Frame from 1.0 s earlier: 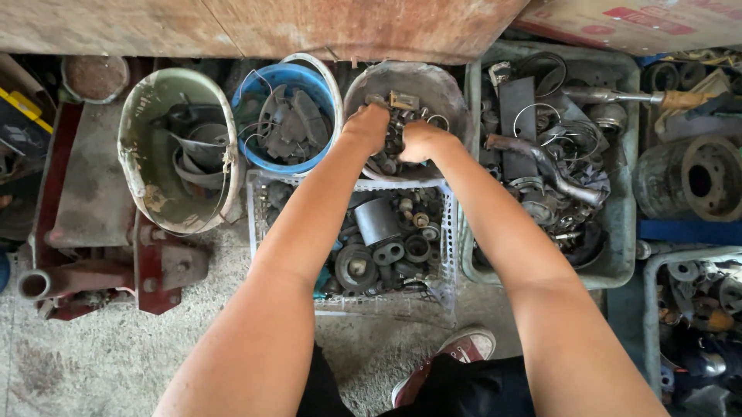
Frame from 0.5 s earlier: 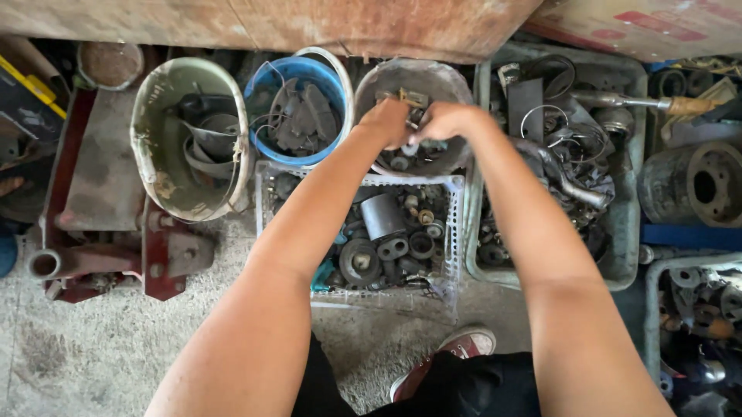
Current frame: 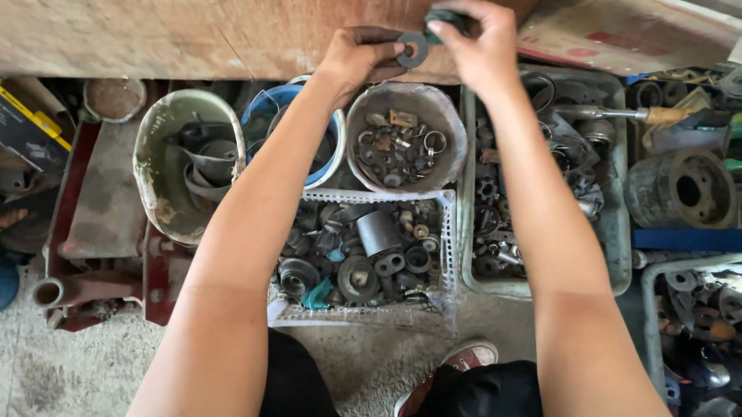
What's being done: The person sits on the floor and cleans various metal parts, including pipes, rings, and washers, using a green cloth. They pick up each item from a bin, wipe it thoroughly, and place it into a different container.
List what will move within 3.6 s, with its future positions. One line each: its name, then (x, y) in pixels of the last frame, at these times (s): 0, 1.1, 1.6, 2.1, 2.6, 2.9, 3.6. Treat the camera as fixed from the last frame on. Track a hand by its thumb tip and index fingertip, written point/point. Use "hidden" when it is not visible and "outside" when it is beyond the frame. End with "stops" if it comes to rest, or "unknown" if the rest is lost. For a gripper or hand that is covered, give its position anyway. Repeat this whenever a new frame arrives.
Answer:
flat gray metal washer: (412, 50) (391, 15) hidden hidden outside (292, 33) (371, 119)
dark green round rubber bushing: (448, 23) (401, 6) outside outside (315, 4) (317, 30) (173, 151)
left hand: (401, 49)/(405, 40) (383, 4)/outside outside outside outside (278, 2)/(287, 5) (198, 157)/(176, 149)
right hand: (433, 27)/(435, 12) (402, 23)/outside (340, 32)/(327, 11) (301, 43)/(290, 40) outside (301, 25)/(293, 18) (357, 123)/(363, 115)

